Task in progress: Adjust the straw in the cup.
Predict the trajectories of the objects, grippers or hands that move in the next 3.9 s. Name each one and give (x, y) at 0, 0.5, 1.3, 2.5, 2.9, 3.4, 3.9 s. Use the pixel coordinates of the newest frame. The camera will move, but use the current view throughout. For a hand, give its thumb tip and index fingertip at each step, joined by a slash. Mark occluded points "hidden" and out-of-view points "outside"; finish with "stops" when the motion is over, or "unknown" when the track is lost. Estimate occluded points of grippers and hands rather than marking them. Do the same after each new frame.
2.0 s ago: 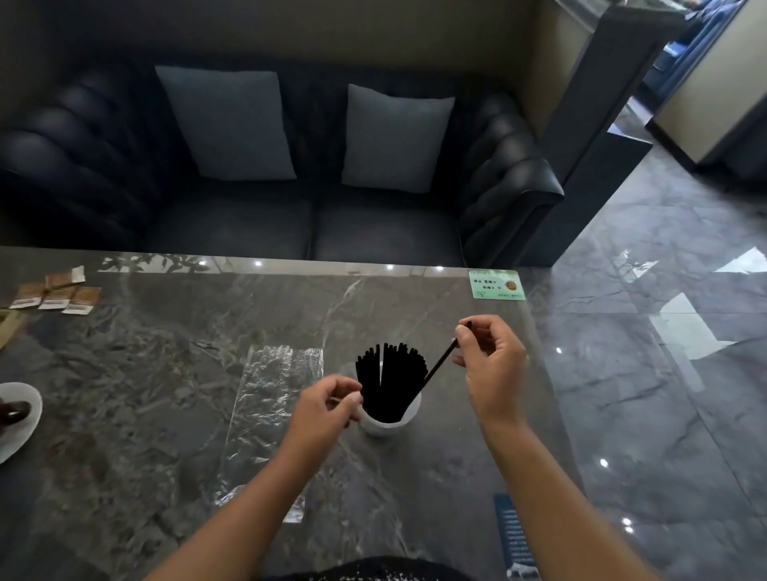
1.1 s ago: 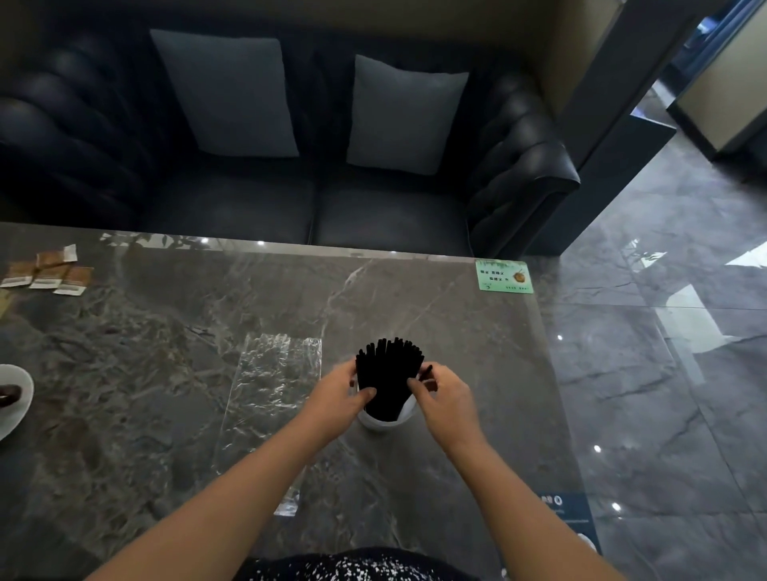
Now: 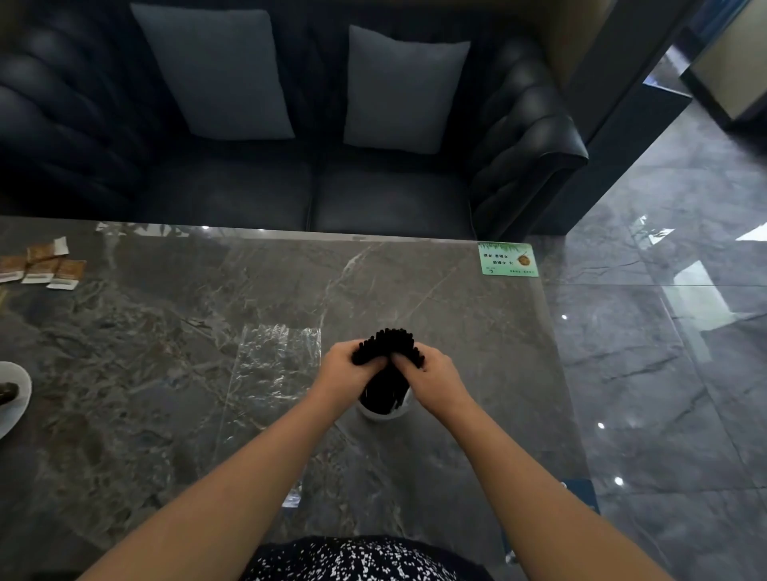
bundle of black straws: (387, 369) (387, 371) (383, 371) (389, 426) stops
single black straw: hidden hidden hidden (432, 361) (398, 345) (391, 375) (386, 366)
left hand: (385, 361)/(387, 359) (379, 363)/(387, 344) (371, 358)/(379, 337) (410, 321)/(427, 332) (397, 320)/(410, 309) (394, 351)/(416, 334) (388, 358)/(403, 342)
right hand: (394, 353)/(389, 361) (395, 363)/(394, 348) (415, 352)/(419, 356) (430, 363)/(428, 355) (424, 430)/(425, 415) (405, 297)/(401, 288) (400, 287)/(391, 281)

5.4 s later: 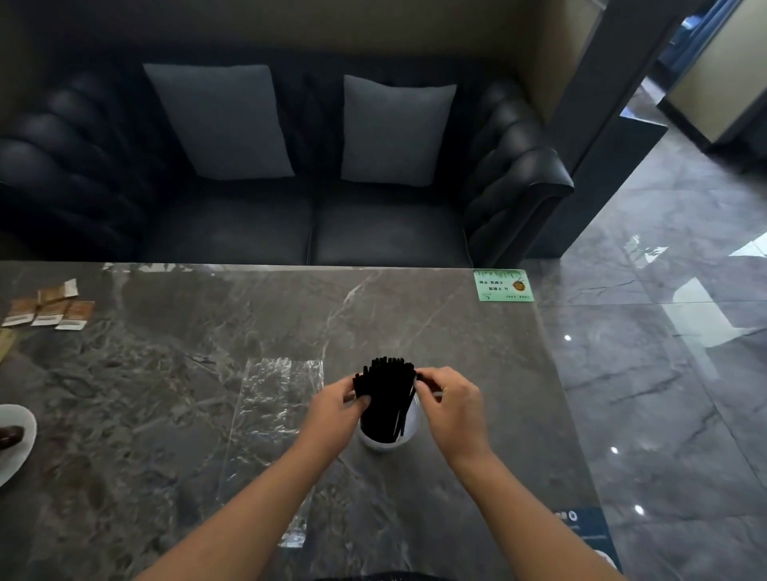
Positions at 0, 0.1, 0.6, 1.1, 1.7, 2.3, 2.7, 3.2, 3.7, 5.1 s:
bundle of black straws: (386, 398) (386, 398) (386, 393) (390, 401) (389, 402) (391, 404) (390, 410) stops
left hand: (370, 396)/(379, 379) (371, 398)/(381, 381) (379, 396)/(395, 365) (383, 405)/(392, 386) (389, 395)/(395, 383) (388, 396)/(391, 389) (382, 392)/(391, 380) (365, 389)/(370, 382) (367, 379)/(372, 378) (326, 403)/(328, 421)
right hand: (418, 382)/(413, 372) (413, 384)/(411, 373) (384, 389)/(383, 376) (391, 397)/(392, 390) (393, 390)/(393, 391) (399, 395)/(400, 397) (398, 401)/(397, 391) (405, 403)/(406, 386) (403, 396)/(410, 369) (467, 344)/(456, 342)

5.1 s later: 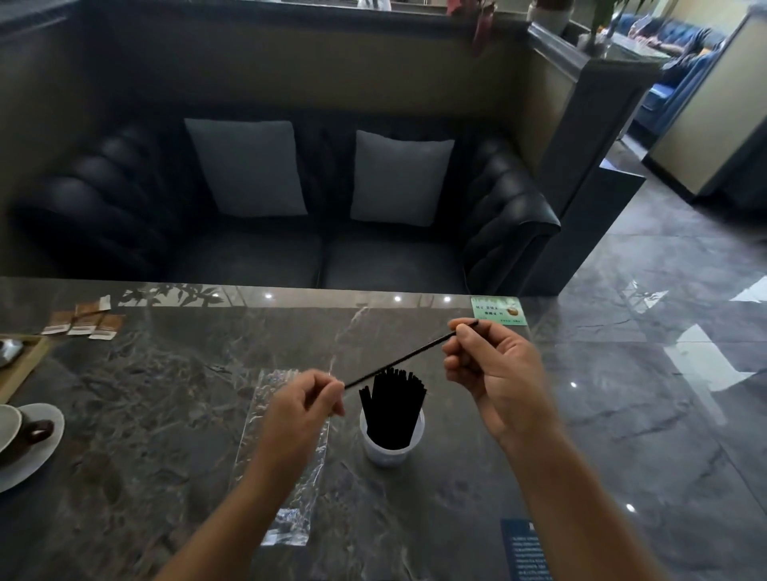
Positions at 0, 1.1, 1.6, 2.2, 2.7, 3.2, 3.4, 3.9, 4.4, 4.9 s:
single black straw: (410, 356) (408, 378) (422, 375) (415, 411) hidden hidden hidden hidden hidden hidden
left hand: (339, 386)/(340, 399) (400, 441)/(403, 433) (378, 439)/(384, 432) (374, 448)/(383, 441) (357, 419)/(354, 402) (387, 410)/(395, 388) (384, 405)/(390, 387) (388, 409)/(396, 397) (389, 414)/(399, 395) (393, 411)/(395, 403)
right hand: (458, 330)/(449, 327) (415, 333)/(412, 326) (439, 340)/(438, 335) (422, 395)/(421, 392) (417, 406)/(419, 395) (392, 400)/(387, 393) (400, 399)/(395, 395) (405, 399)/(404, 403) (399, 407)/(400, 402) (403, 403)/(407, 408)

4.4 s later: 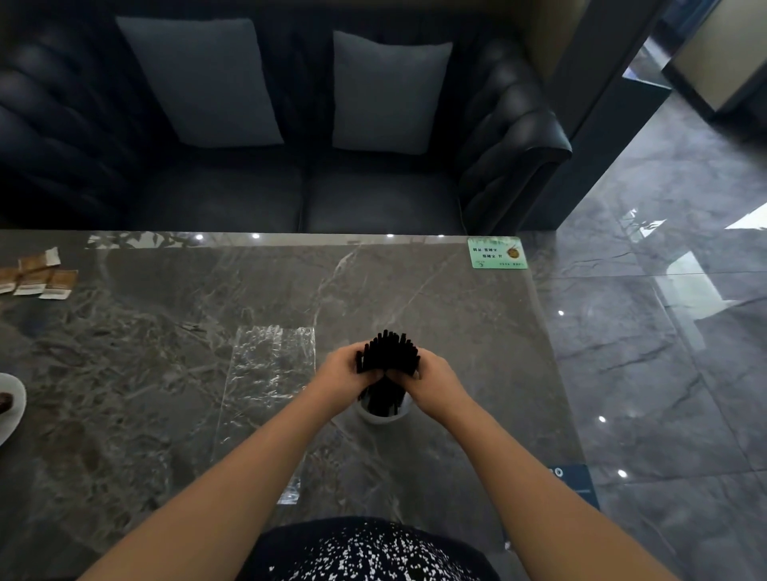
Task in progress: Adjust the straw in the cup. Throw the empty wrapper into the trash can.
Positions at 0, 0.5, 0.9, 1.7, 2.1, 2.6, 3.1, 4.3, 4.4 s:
clear plastic wrapper: (265, 410) (265, 410) (265, 410) (265, 410) (265, 410) (265, 410) (265, 410) (254, 427) (256, 425)
left hand: (377, 376)/(388, 356) (381, 373)/(383, 365) (378, 382)/(388, 359) (330, 441)/(327, 398) (283, 492)/(276, 439) (223, 461)/(221, 421) (205, 433)/(206, 413) (208, 431)/(207, 437) (208, 430)/(205, 437)
right hand: (389, 368)/(389, 361) (392, 364)/(396, 368) (394, 371)/(394, 359) (382, 455)/(410, 428) (322, 487)/(346, 444) (290, 450)/(313, 416) (298, 428)/(312, 413) (296, 424)/(299, 434) (299, 425)/(301, 434)

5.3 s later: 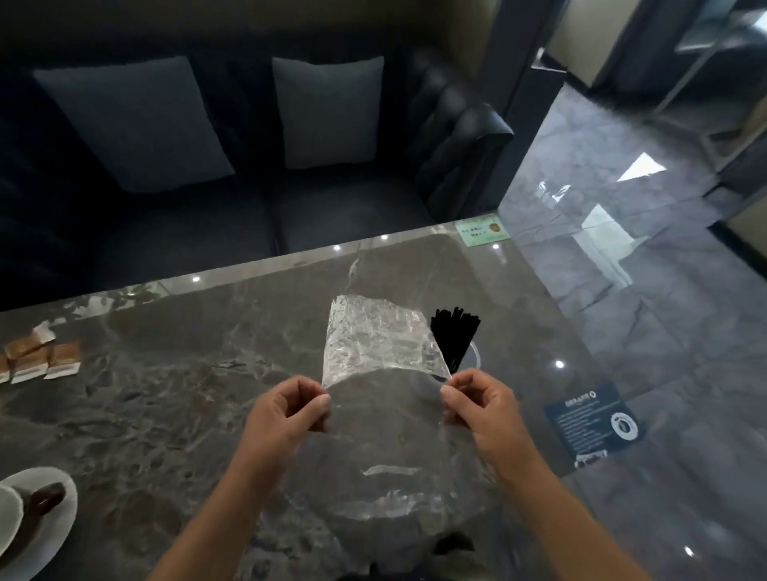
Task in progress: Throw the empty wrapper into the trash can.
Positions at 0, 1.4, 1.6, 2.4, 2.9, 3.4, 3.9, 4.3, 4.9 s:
clear plastic wrapper: (386, 395) outside outside outside outside outside outside outside outside
left hand: (328, 402)/(328, 403) outside outside outside outside outside outside outside outside
right hand: (441, 391)/(441, 395) outside outside outside outside outside outside outside outside

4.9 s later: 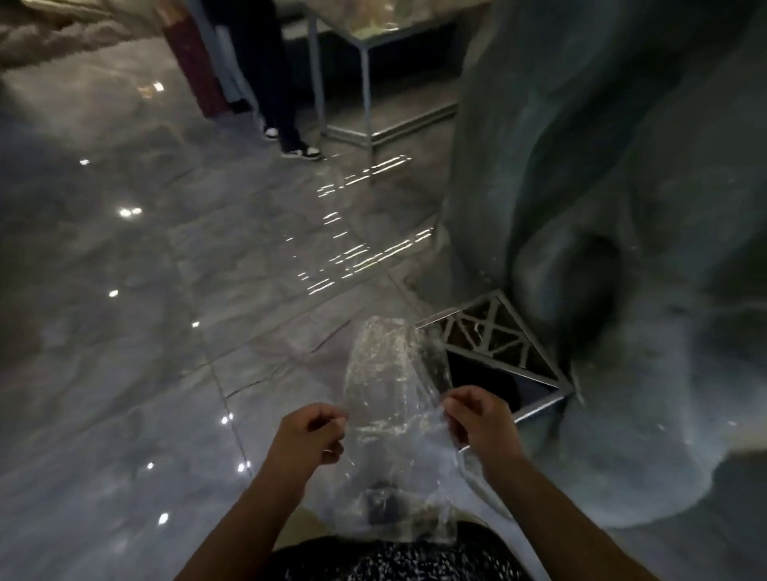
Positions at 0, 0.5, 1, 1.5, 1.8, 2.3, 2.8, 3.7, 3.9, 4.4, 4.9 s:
clear plastic wrapper: (395, 424) (407, 395) (403, 399) (421, 405) (417, 388) (414, 361) (414, 367) (434, 372) (436, 371) stops
left hand: (339, 425)/(346, 423) (376, 363)/(377, 362) (387, 357)/(387, 358) (404, 368)/(404, 369) (410, 348)/(411, 348) (409, 344)/(411, 343) (407, 346)/(407, 344) (418, 351)/(426, 349) (421, 355)/(431, 352) (428, 349)/(431, 354) (433, 346)/(433, 355)
right hand: (447, 407)/(441, 406) (460, 414)/(455, 409) (451, 428)/(447, 427) (463, 441)/(456, 441) (465, 412)/(465, 419) (405, 371)/(446, 358) (422, 396)/(432, 390) (447, 400)/(449, 393) (457, 390)/(454, 390) (457, 395)/(454, 392) (464, 395)/(460, 394)

